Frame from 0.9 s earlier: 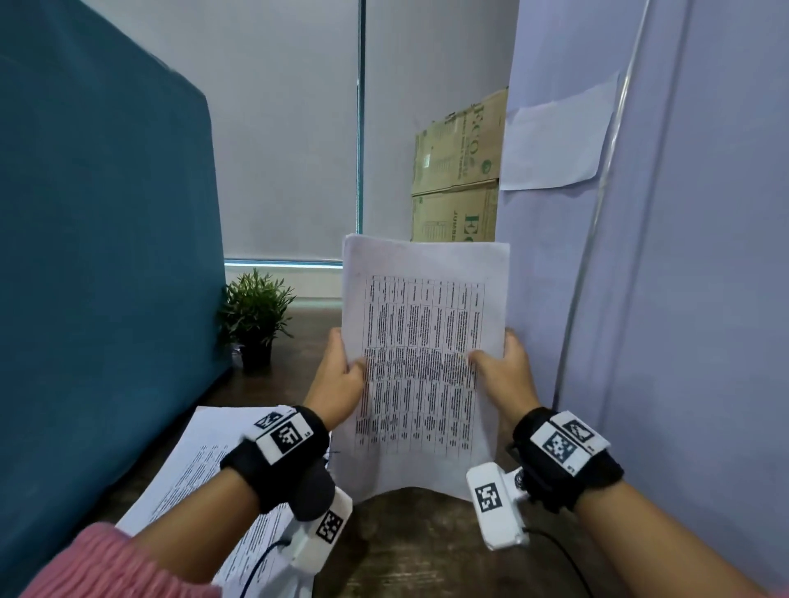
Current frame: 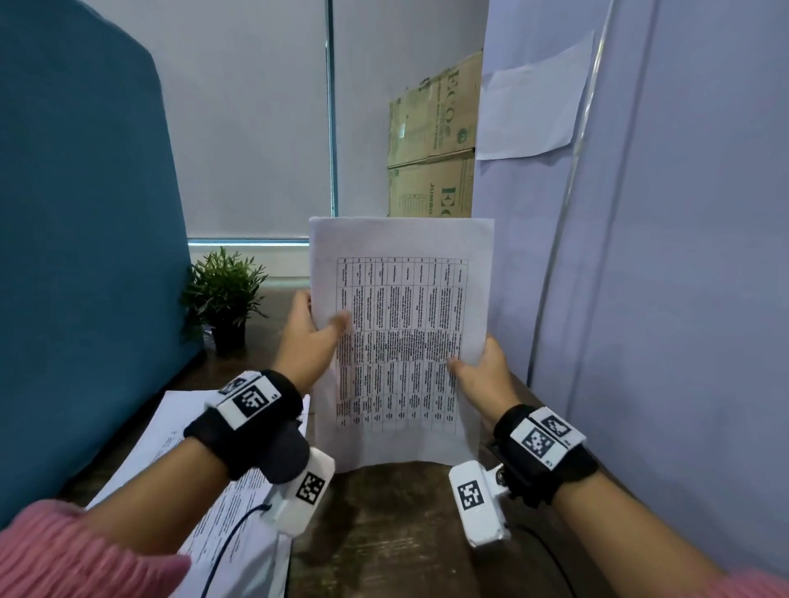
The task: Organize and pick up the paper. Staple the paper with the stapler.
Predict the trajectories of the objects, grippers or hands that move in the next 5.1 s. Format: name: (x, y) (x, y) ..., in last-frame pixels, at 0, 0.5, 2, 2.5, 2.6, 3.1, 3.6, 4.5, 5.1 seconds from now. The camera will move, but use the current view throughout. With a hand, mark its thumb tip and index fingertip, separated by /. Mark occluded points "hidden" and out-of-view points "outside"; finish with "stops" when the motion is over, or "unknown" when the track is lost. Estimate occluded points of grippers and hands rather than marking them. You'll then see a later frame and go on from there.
printed paper sheets with a table: (398, 343) (396, 341) (396, 354) (406, 355) (407, 356) (410, 358) (406, 353) (402, 351) (366, 301)
blue stapler: hidden (537, 434) (413, 147) (351, 175) (344, 174) (337, 168) (397, 160) (541, 467) (537, 471)
left hand: (347, 308)/(336, 295) (348, 301)/(339, 280) (342, 310)/(336, 286) (347, 311)/(345, 289) (348, 311)/(345, 289) (358, 321)/(352, 297) (353, 315)/(347, 286) (348, 307)/(345, 284) (288, 260)/(282, 238)
right hand: (449, 358)/(459, 337) (523, 393)/(523, 389) (390, 126)/(412, 127) (334, 153)/(348, 167) (329, 151)/(342, 167) (315, 143)/(330, 164) (411, 115)/(411, 120) (504, 476)/(530, 449) (435, 388)/(429, 369)

